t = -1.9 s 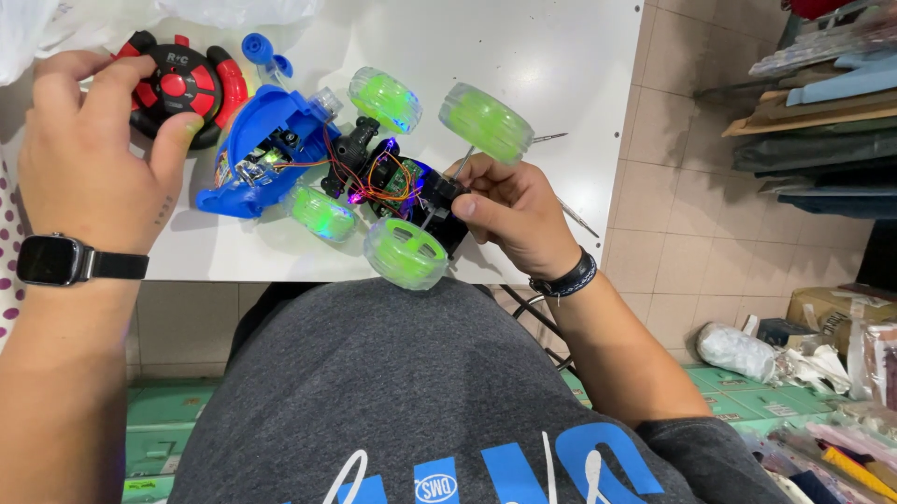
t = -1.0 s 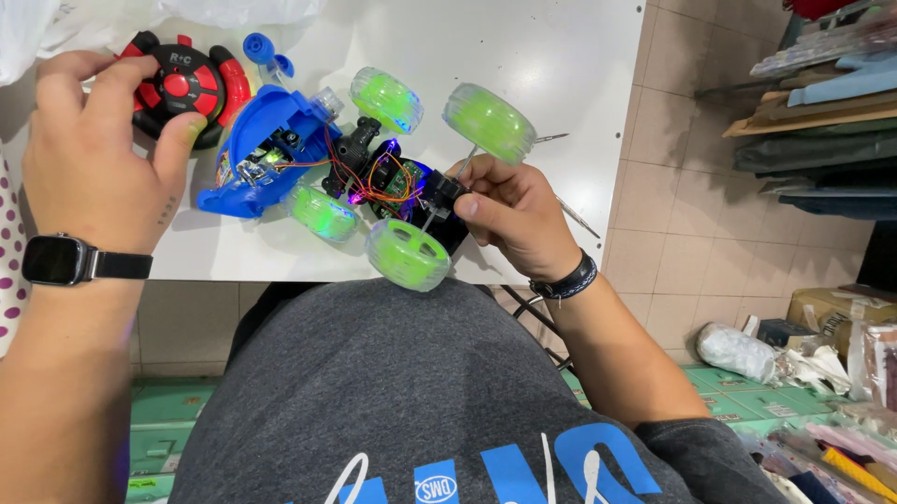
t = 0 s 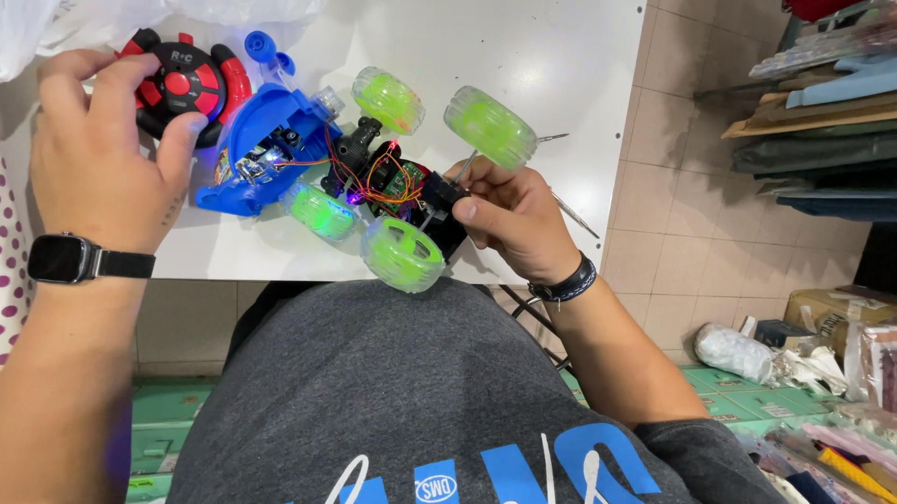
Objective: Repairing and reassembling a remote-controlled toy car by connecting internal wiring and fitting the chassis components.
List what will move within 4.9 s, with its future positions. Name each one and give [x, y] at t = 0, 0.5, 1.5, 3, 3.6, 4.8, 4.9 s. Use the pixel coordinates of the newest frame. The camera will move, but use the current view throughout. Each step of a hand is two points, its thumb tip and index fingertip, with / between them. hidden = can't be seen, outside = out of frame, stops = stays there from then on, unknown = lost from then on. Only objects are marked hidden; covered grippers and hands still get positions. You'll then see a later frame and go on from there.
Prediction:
toy car axle with black gearbox and two green wheels: [443, 195] [444, 192] [452, 204] [453, 220] [455, 215] stops
left hand: [187, 122]/[144, 63] [184, 118]/[143, 60] [148, 117]/[125, 91] [413, 299]/[405, 246] [421, 305]/[390, 222] [419, 306]/[410, 222] [418, 304]/[411, 229]
right hand: [458, 205]/[461, 188] [459, 204]/[463, 184] [466, 215]/[457, 185] [470, 231]/[459, 189] [475, 221]/[470, 173] [468, 216]/[463, 174] [468, 217]/[460, 176]

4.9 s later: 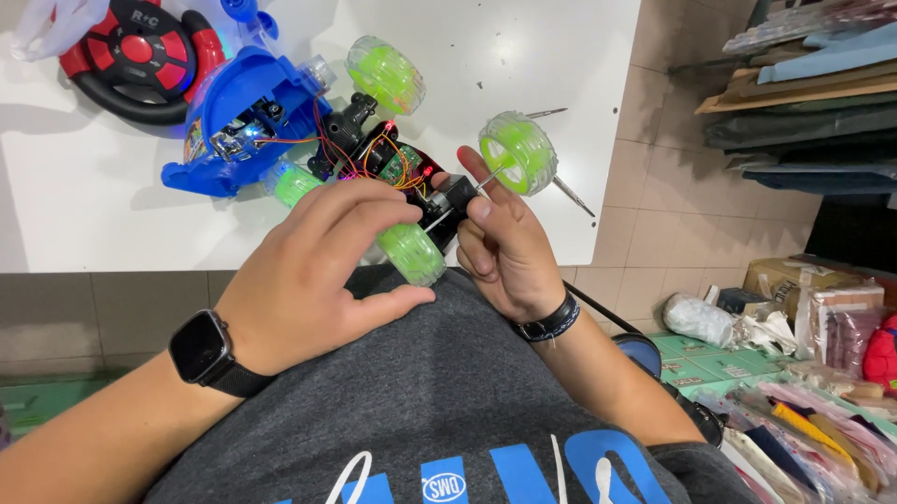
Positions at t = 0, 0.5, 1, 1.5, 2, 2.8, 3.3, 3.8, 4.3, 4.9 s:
toy car axle with black gearbox and two green wheels: [458, 195] [451, 195] [431, 183] [420, 181] [417, 184] [422, 224] [418, 227] [413, 217] [416, 214] [413, 204]
left hand: [427, 295]/[418, 216] [410, 274]/[403, 203] [347, 178]/[395, 198] [305, 147]/[386, 189] [304, 157]/[371, 177] [409, 246]/[409, 201] [404, 243]/[404, 207] [394, 220]/[395, 203] [391, 209]/[401, 197] [410, 217]/[400, 193]
right hand: [474, 201]/[460, 156] [475, 199]/[449, 174] [443, 222]/[447, 188] [431, 212]/[432, 184] [427, 220]/[434, 186] [427, 260]/[449, 202] [432, 250]/[442, 195] [436, 230]/[425, 197] [432, 236]/[426, 191] [424, 231]/[429, 187]

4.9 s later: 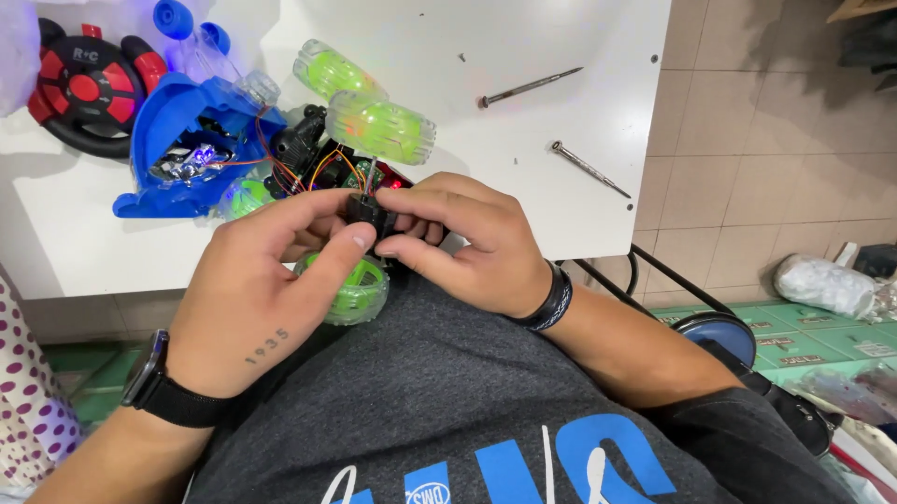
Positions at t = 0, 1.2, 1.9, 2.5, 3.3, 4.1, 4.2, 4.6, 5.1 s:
left hand: [362, 234]/[363, 201] [379, 249]/[364, 210] [405, 264]/[368, 215] [383, 252]/[373, 195] [352, 225]/[361, 171] [357, 227]/[360, 176] [357, 229]/[361, 175] [354, 233]/[363, 177] [352, 235]/[361, 178]
right hand: [382, 247]/[379, 199] [412, 235]/[402, 223] [418, 241]/[406, 230] [408, 236]/[403, 211] [396, 227]/[389, 188] [397, 225]/[389, 188] [400, 223]/[391, 187] [394, 217]/[393, 189] [413, 234]/[398, 189]

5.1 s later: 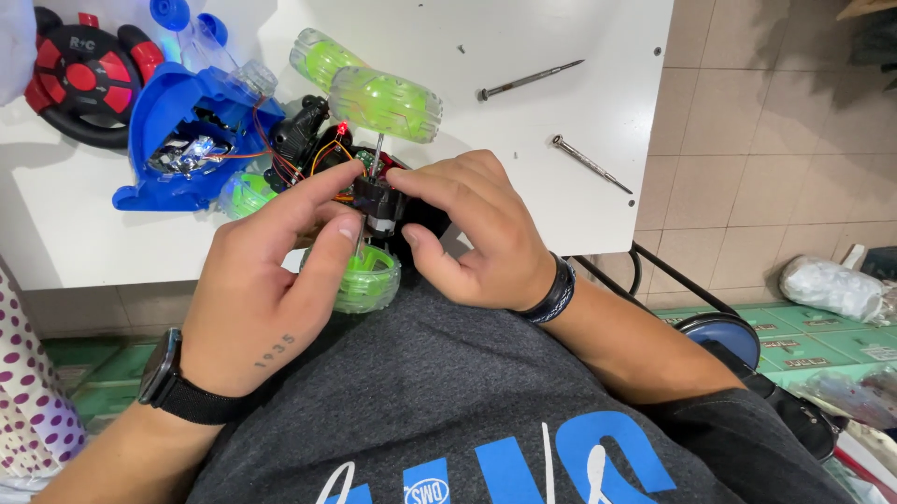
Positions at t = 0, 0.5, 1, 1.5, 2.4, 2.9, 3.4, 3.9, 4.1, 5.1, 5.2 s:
toy car axle with black gearbox and two green wheels: [377, 200] [390, 206] [398, 214] [404, 209] [401, 211] [402, 203] [391, 214] [391, 227] [392, 223] [396, 226] [400, 226]
left hand: [348, 227]/[358, 170] [356, 240]/[369, 179] [354, 235]/[371, 206] [357, 242]/[391, 215] [380, 237]/[388, 187] [320, 201]/[359, 174] [333, 221]/[356, 223] [370, 245]/[394, 208] [370, 244]/[391, 211] stops
right hand: [411, 227]/[395, 181] [386, 246]/[399, 181] [390, 260]/[405, 195] [395, 242]/[411, 189] [396, 234]/[412, 190] [392, 228]/[419, 188] [383, 236]/[415, 198] [388, 247]/[407, 206] [389, 250]/[416, 210] [399, 246]/[418, 214] [401, 248]/[412, 206]

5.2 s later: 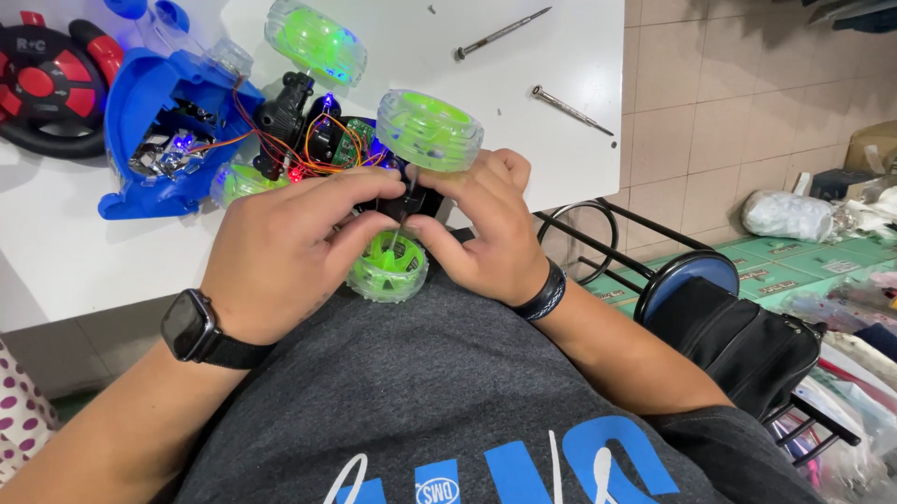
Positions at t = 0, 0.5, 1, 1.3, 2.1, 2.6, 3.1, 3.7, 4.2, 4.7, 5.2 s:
toy car axle with black gearbox and two green wheels: [405, 197] [404, 198] [407, 197] [407, 196] [409, 205] [407, 193] [414, 195] [423, 187] [421, 187] stops
left hand: [382, 220]/[394, 186] [381, 224]/[393, 186] [381, 218]/[393, 179] [379, 216]/[393, 179] [377, 218]/[396, 183] [374, 209]/[394, 171] [377, 202]/[398, 165] [401, 294]/[351, 200] [406, 273]/[339, 245] [374, 262]/[345, 230] [406, 266]/[355, 234]
right hand: [409, 219]/[413, 176] [421, 216]/[423, 181] [438, 202]/[419, 165] [459, 172]/[481, 177] [461, 169]/[451, 58] [518, 113]/[488, 53] [450, 143]/[441, 24] [461, 117]/[464, 45] [457, 119]/[433, 60] [463, 133]/[435, 74] [465, 148]/[426, 78]

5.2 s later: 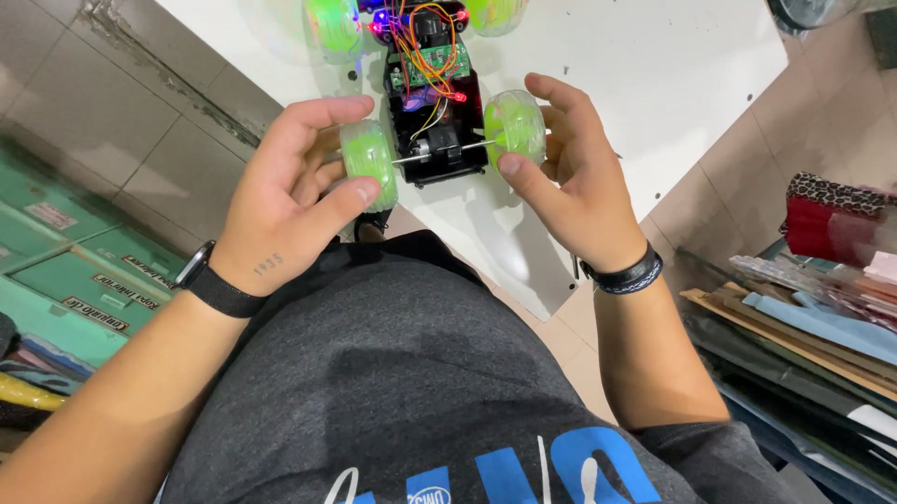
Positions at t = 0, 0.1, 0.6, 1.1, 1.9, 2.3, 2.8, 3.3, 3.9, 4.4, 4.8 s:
left hand: [371, 183]/[363, 113] [373, 187]/[363, 112] [416, 240]/[389, 128] [440, 178]/[434, 130] [415, 160]/[432, 146] [425, 164]/[435, 137] [445, 198]/[423, 121] [385, 159]/[420, 114] [396, 157]/[420, 137] [406, 152]/[421, 146] [403, 150]/[419, 153]
right hand: [505, 156]/[527, 86] [504, 168]/[534, 82] [498, 197]/[530, 104] [501, 198]/[543, 112] [495, 216]/[542, 130] [497, 217]/[542, 122] [522, 175]/[534, 101] [526, 145]/[510, 129] [515, 185]/[532, 114] [506, 188]/[528, 110] [504, 179]/[518, 102]

